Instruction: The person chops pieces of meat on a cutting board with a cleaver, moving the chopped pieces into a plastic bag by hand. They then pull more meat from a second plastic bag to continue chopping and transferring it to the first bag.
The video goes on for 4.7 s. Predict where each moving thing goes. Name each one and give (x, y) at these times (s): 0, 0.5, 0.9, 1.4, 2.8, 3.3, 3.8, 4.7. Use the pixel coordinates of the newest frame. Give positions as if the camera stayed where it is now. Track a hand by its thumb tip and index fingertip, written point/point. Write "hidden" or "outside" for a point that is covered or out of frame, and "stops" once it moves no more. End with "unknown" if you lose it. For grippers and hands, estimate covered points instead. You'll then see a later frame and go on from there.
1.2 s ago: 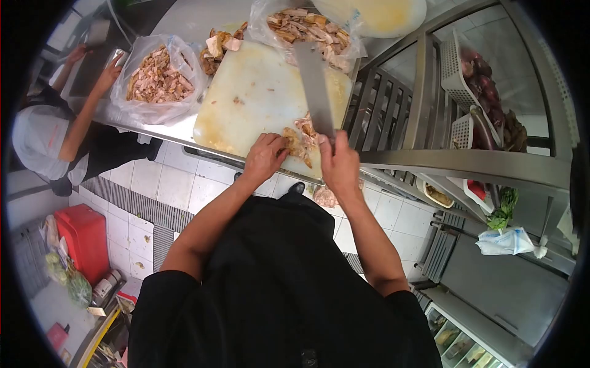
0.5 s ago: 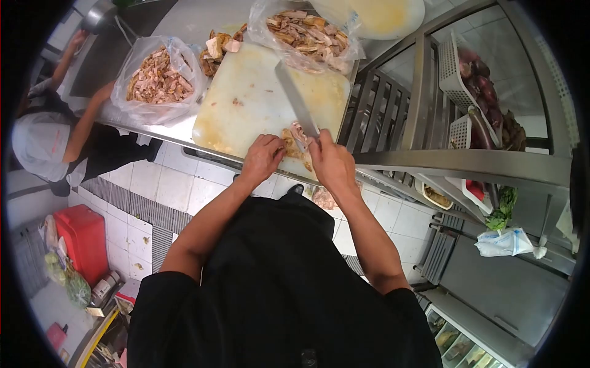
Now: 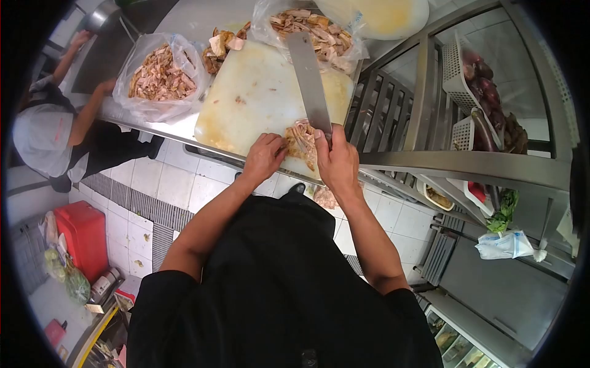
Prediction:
steel cleaver: (313, 92) (301, 105) (300, 105) (291, 129) (300, 103) (288, 130) (287, 130) (310, 110)
right hand: (314, 135)/(322, 136) (308, 145)/(316, 145) (310, 144)/(318, 143) (304, 155)/(313, 153) (310, 143)/(319, 141) (304, 152)/(314, 152) (300, 156)/(309, 155) (317, 143)/(324, 140)

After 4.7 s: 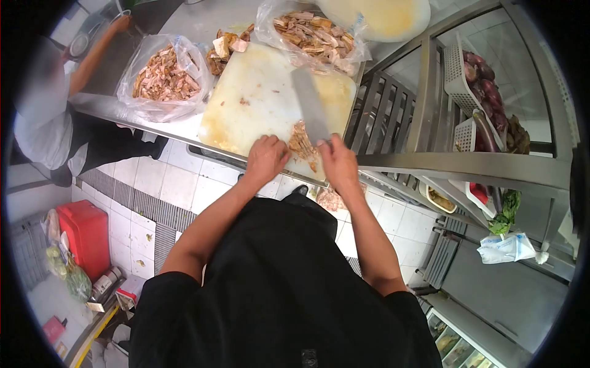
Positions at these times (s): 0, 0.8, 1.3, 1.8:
steel cleaver: (313, 111) (349, 153) (332, 149) (293, 138)
small pile of chopped meat: (302, 143) (310, 133) (317, 133) (290, 111)
left hand: (288, 157)/(284, 153) (296, 145)/(285, 119) (329, 138)/(314, 111) (297, 117)/(291, 101)
right hand: (319, 144)/(326, 141) (350, 172)/(348, 177) (331, 169)/(332, 176) (286, 157)/(287, 165)

